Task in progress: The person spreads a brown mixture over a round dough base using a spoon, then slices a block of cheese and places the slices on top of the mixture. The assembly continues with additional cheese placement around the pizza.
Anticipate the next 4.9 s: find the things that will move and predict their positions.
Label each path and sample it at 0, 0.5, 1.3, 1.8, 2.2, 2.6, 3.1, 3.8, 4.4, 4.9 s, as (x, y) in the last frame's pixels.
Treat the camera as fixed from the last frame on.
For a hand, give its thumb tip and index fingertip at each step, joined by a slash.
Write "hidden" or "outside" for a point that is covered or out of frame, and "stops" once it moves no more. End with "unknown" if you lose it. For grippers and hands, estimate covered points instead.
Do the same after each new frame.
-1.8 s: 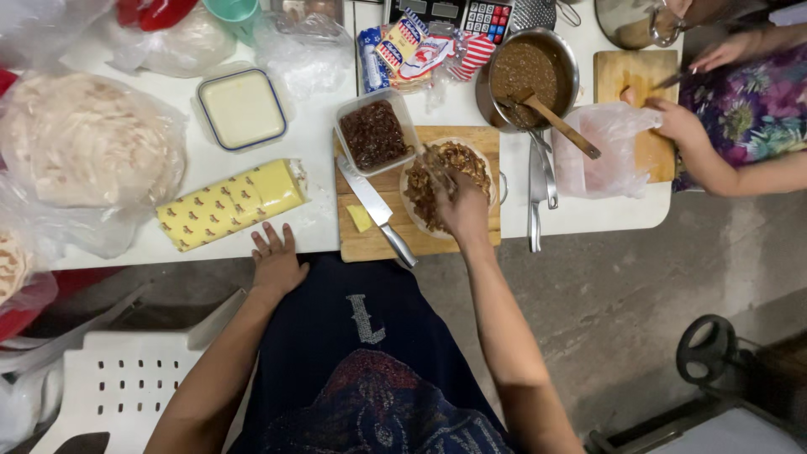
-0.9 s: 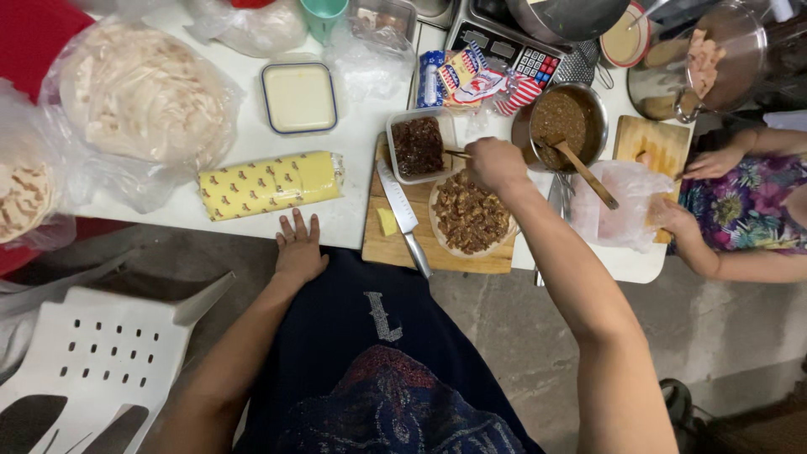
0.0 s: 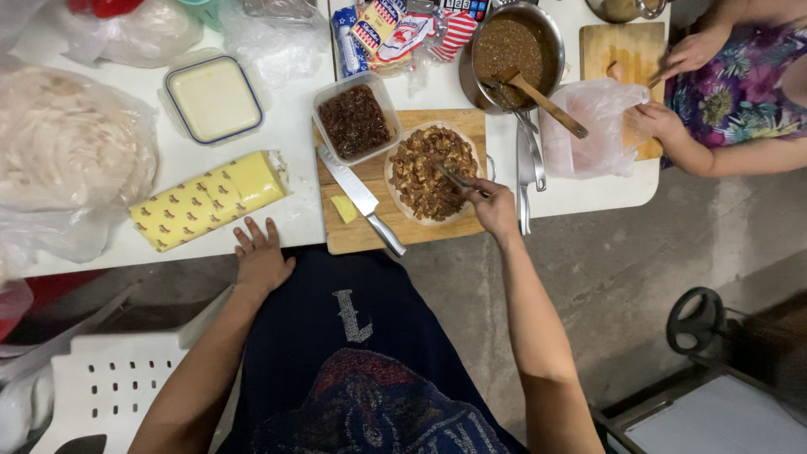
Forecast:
small metal tongs: (459, 180) (464, 174) (457, 144) (404, 129) (409, 132) (439, 144) (444, 175) (459, 172) (464, 193) (404, 138)
right hand: (466, 189)/(465, 179) (473, 186)/(471, 171) (462, 155)/(467, 143) (404, 144)/(416, 139) (414, 143)/(416, 135) (455, 156)/(453, 147) (456, 184)/(456, 173) (459, 182)/(464, 165) (464, 200)/(468, 183) (414, 151)/(416, 141)

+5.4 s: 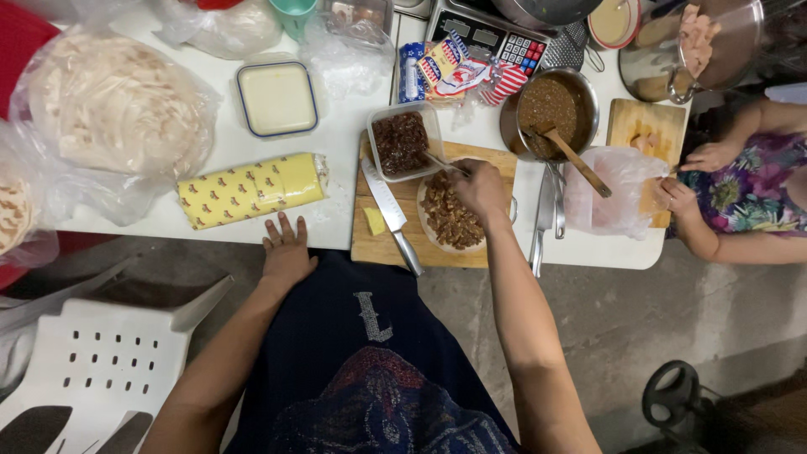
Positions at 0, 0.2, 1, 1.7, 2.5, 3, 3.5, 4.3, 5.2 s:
small metal tongs: (444, 164) (448, 166) (452, 191) (466, 188) (430, 162) (498, 202) (497, 247) (491, 255) (422, 165)
right hand: (452, 173)/(455, 164) (462, 177)/(459, 174) (463, 201)/(462, 194) (476, 202)/(479, 190) (439, 172)/(439, 165) (505, 213)/(507, 207) (504, 257)/(509, 254) (496, 270)/(503, 264) (426, 175)/(431, 167)

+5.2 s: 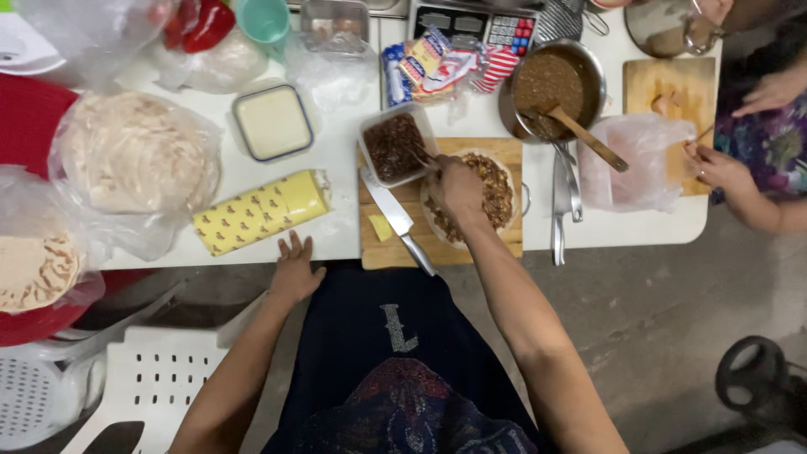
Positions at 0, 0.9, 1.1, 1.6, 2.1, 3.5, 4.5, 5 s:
small metal tongs: (425, 161) (460, 185) (499, 223) (489, 262) (495, 261) (506, 261) (506, 263) (495, 248)
left hand: (325, 270)/(307, 232) (266, 376)/(281, 373) (256, 369)/(271, 361) (266, 382)/(280, 350) (270, 375)/(282, 356) (310, 265)/(312, 258) stops
right hand: (430, 171)/(435, 162) (473, 203)/(477, 193) (512, 247)/(515, 240) (496, 278)/(495, 274) (500, 276)/(505, 268) (512, 278)/(513, 273) (509, 276)/(514, 271) (499, 258)/(504, 251)

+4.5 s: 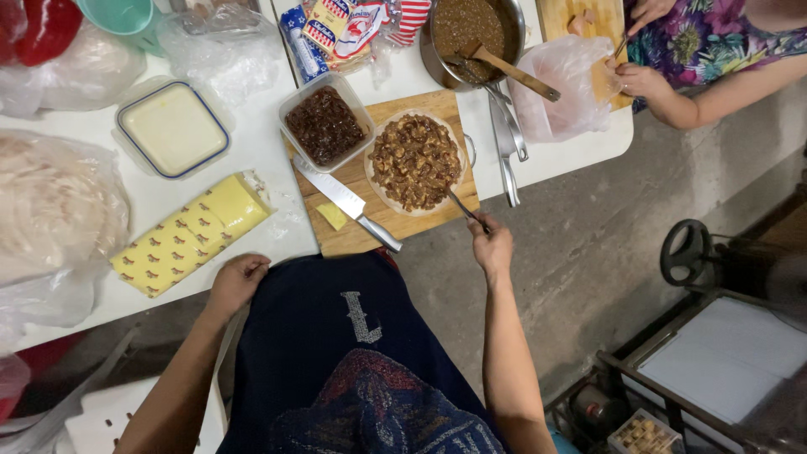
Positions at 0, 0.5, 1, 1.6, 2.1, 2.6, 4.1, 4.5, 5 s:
small metal tongs: (467, 209) (453, 197) (465, 204) (454, 199) (355, 138) (327, 133) (463, 168) (462, 182) (464, 180)
right hand: (472, 221)/(476, 215) (458, 207)/(462, 198) (471, 217)/(477, 209) (458, 210)/(465, 203) (363, 148)/(368, 137) (334, 142)/(339, 138) (468, 181)/(471, 170) (464, 196)/(472, 188) (464, 194)/(473, 183)

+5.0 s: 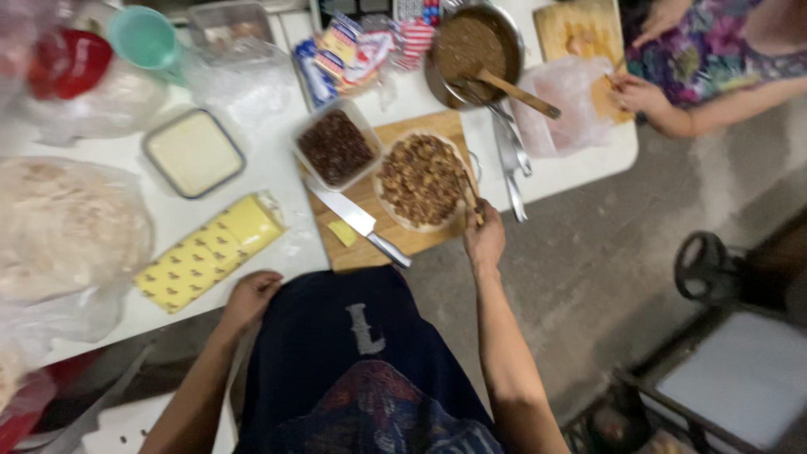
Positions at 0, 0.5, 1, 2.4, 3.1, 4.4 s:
small metal tongs: (472, 193) (348, 155) (347, 140) (473, 183) (482, 180) (451, 220)
right hand: (472, 207)/(480, 196) (351, 162)/(357, 146) (350, 149)/(356, 138) (480, 193)/(485, 189) (487, 195)/(496, 186) (450, 217)/(464, 206)

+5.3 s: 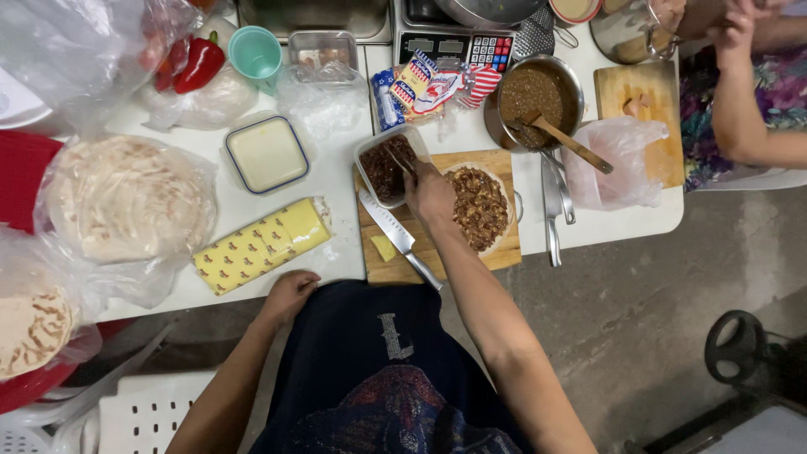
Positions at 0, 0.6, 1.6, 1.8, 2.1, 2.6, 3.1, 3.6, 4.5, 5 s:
small metal tongs: (402, 161) (440, 182) (469, 258) (468, 248) (467, 254) (472, 243) (475, 235) (426, 171) (468, 200) (469, 258)
right hand: (405, 173)/(415, 163) (449, 197)/(450, 186) (465, 260)/(471, 248) (466, 252)/(472, 239) (461, 259)/(466, 248) (467, 250)/(476, 236) (466, 239)/(476, 224) (429, 187)/(436, 178) (480, 220)/(480, 210) (463, 260)/(469, 249)

